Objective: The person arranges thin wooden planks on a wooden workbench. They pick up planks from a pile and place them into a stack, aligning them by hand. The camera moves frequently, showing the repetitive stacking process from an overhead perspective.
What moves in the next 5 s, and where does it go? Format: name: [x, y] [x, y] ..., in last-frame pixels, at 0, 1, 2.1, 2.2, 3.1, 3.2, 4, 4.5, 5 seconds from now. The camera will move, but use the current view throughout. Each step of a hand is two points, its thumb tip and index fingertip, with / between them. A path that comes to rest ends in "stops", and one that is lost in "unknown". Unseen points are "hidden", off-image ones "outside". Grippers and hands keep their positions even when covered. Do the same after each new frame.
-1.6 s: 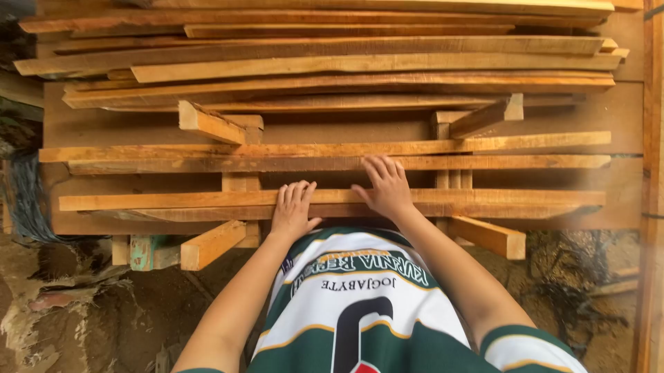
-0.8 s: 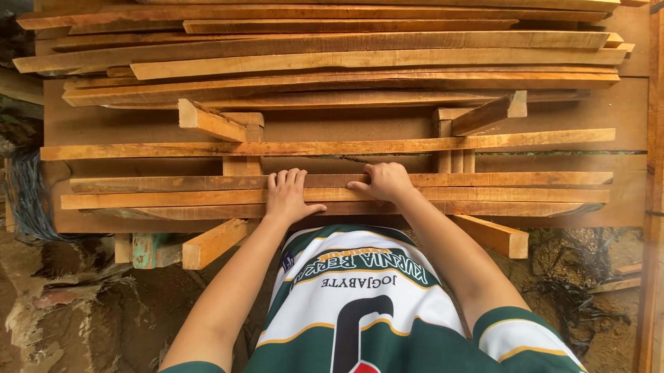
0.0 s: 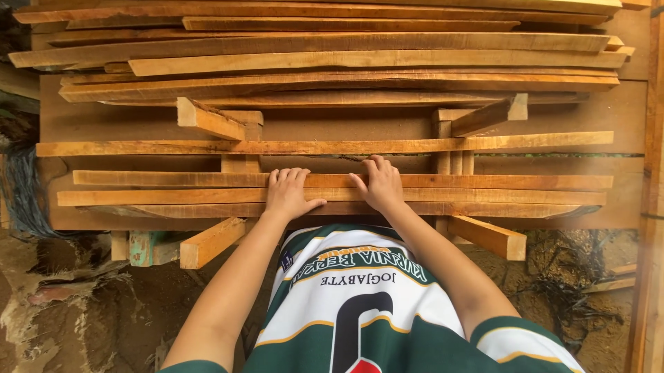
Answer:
long straight orange plank: [327, 147] [327, 147] [327, 147] [327, 147] [336, 149] [349, 160] [350, 205] stops
left hand: [324, 204]/[307, 173] [321, 198]/[307, 171] [306, 220]/[309, 171] [305, 219]/[309, 170] [310, 165]/[306, 144] [308, 173]/[308, 154] [320, 216]/[317, 197] [315, 214]/[317, 197] [315, 219]/[315, 204]
right hand: [351, 180]/[366, 175] [346, 187]/[359, 174] [351, 220]/[351, 170] [351, 219]/[351, 170] [369, 161]/[375, 144] [372, 169]/[379, 153] [371, 213]/[378, 197] [361, 203]/[371, 183] [330, 184]/[359, 182]

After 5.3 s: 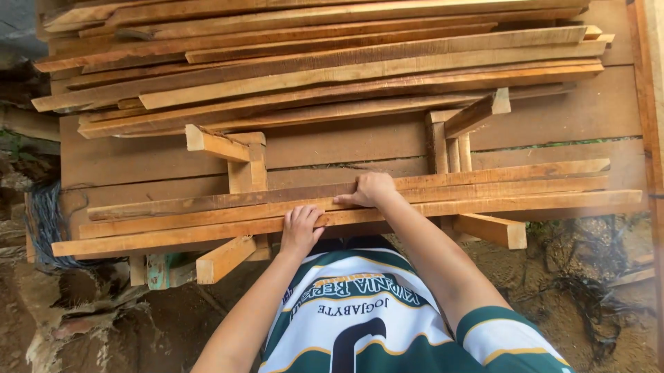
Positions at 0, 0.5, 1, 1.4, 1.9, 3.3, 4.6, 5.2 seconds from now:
long straight orange plank: [348, 217] [341, 220] [343, 220] [341, 230] stops
brown rough-sawn plank: [313, 59] [313, 59] [313, 59] [313, 59] [313, 59] [311, 70] [327, 215] [338, 220]
left hand: [323, 229]/[322, 214] [324, 229]/[322, 214] [322, 230]/[321, 218] [336, 216]/[323, 206] [333, 211]/[315, 195] [300, 100]/[288, 75] [328, 225]/[325, 206] [323, 224]/[323, 213]
right hand: [333, 202]/[361, 190] [320, 206]/[342, 190] [336, 207]/[343, 182] [366, 208]/[375, 184] [365, 204]/[378, 187] [363, 91]/[371, 59] [390, 218]/[404, 199] [391, 212]/[396, 206]

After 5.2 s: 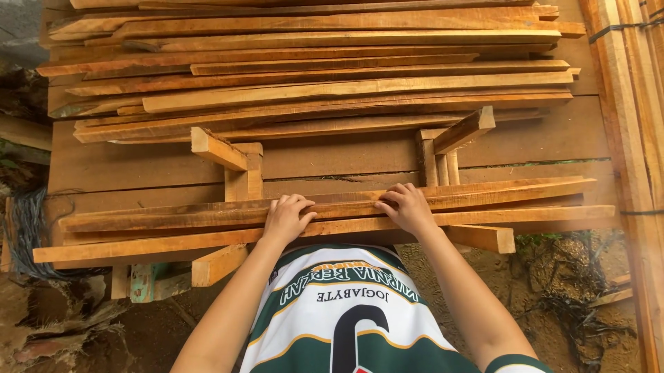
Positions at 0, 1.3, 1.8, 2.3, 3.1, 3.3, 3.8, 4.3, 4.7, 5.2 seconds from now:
left hand: [313, 216]/[313, 206] [316, 226]/[310, 202] [315, 237]/[311, 204] [315, 235]/[311, 206] [314, 233]/[309, 201] [318, 232]/[309, 203] [312, 126]/[300, 109] [298, 130]/[290, 116] [280, 96]/[288, 86] [295, 87]/[284, 93]
right hand: [378, 205]/[383, 200] [361, 215]/[367, 198] [362, 209]/[366, 200] [330, 195]/[344, 196] [316, 197]/[343, 194] [316, 196]/[341, 196] [354, 121]/[363, 96] [363, 120]/[365, 104] [359, 90]/[373, 71] [359, 89]/[375, 81]

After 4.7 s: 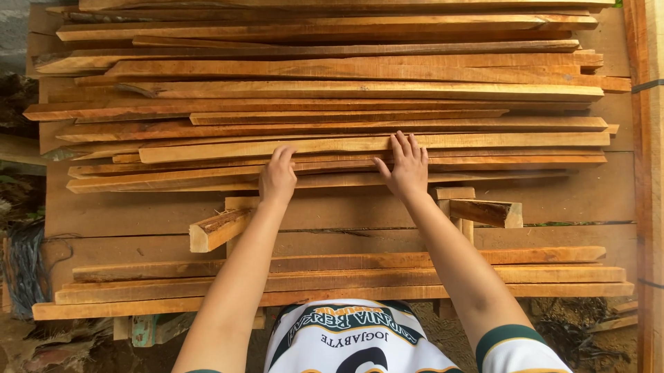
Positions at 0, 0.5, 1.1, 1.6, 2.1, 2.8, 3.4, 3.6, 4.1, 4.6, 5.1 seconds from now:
pale plank with pointed bark tip: [359, 90] [359, 90] [359, 90] [354, 95] [353, 110] [356, 136] hidden hidden hidden hidden hidden
long wide orange plank: [365, 73] [365, 73] [365, 73] [359, 78] [359, 93] [370, 110] stops
square-cut golden plank: hidden [340, 5] [340, 5] [340, 5] [340, 5] [340, 5] [340, 5] [332, 5] [335, 37] [347, 98] [356, 231]
left hand: [287, 162]/[297, 150] [304, 150]/[292, 153] [309, 119]/[289, 87] [315, 104]/[290, 87] [316, 119]/[288, 88] [306, 70]/[287, 48] [273, 7]/outside [275, 6]/outside [279, 40]/[268, 4] [300, 113]/[274, 103] [290, 283]/[277, 261]
right hand: [376, 161]/[393, 137] [376, 153]/[393, 146] [369, 116]/[388, 85] [369, 96]/[391, 65] [361, 116]/[384, 92] [367, 67]/[385, 39] [370, 4]/outside [368, 3]/outside [398, 44]/[411, 2] [432, 109]/[446, 84] [438, 259]/[460, 241]

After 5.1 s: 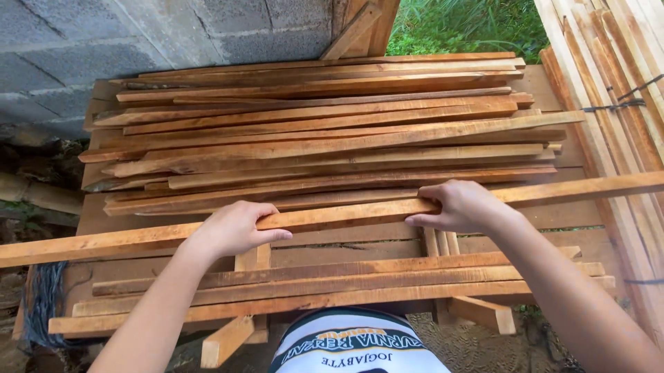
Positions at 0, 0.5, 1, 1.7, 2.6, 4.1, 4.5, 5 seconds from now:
square-cut golden plank: [344, 216] [344, 239] [340, 243] [336, 255] [340, 257] [341, 259] [339, 257] [339, 254]
left hand: [286, 239]/[276, 229] [296, 257]/[289, 245] [297, 255]/[293, 244] [304, 267]/[294, 255] [316, 274]/[302, 250] [313, 295]/[311, 251] [314, 294]/[311, 250] [312, 290]/[309, 246]
right hand: [412, 223]/[430, 212] [387, 250]/[395, 233] [384, 252]/[389, 237] [381, 258]/[387, 248] [380, 261]/[390, 249] [366, 295]/[370, 249] [354, 259]/[367, 249] [340, 250]/[365, 252]

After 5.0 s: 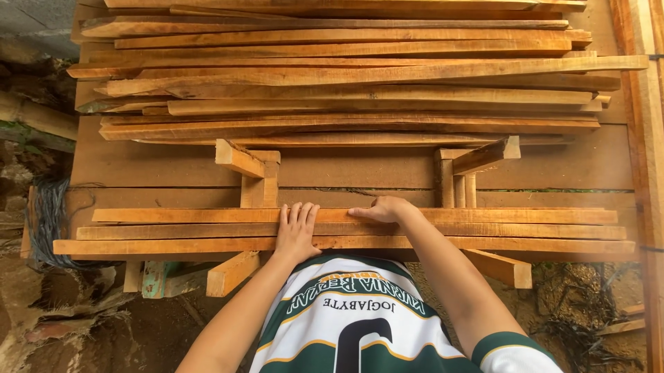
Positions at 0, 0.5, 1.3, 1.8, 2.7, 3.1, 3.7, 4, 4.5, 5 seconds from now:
square-cut golden plank: [347, 216] [340, 203] hidden hidden [365, 178] stops
long plank with tapered tip: outside outside outside outside [353, 56] [360, 63] [365, 84] [370, 120] [350, 210] [355, 220]
left hand: [316, 251]/[315, 206] [336, 216]/[317, 206] outside outside [325, 67]/[318, 35] [334, 75]/[313, 54] [306, 97]/[302, 74] [309, 130]/[307, 110] [317, 223]/[316, 208] [316, 232]/[315, 216]
right hand: [348, 212]/[373, 215] [346, 204]/[363, 208] outside outside [424, 74]/[424, 40] [400, 82]/[420, 61] [418, 93]/[430, 69] [420, 137]/[437, 121] [403, 221]/[416, 210] [403, 231]/[405, 214]

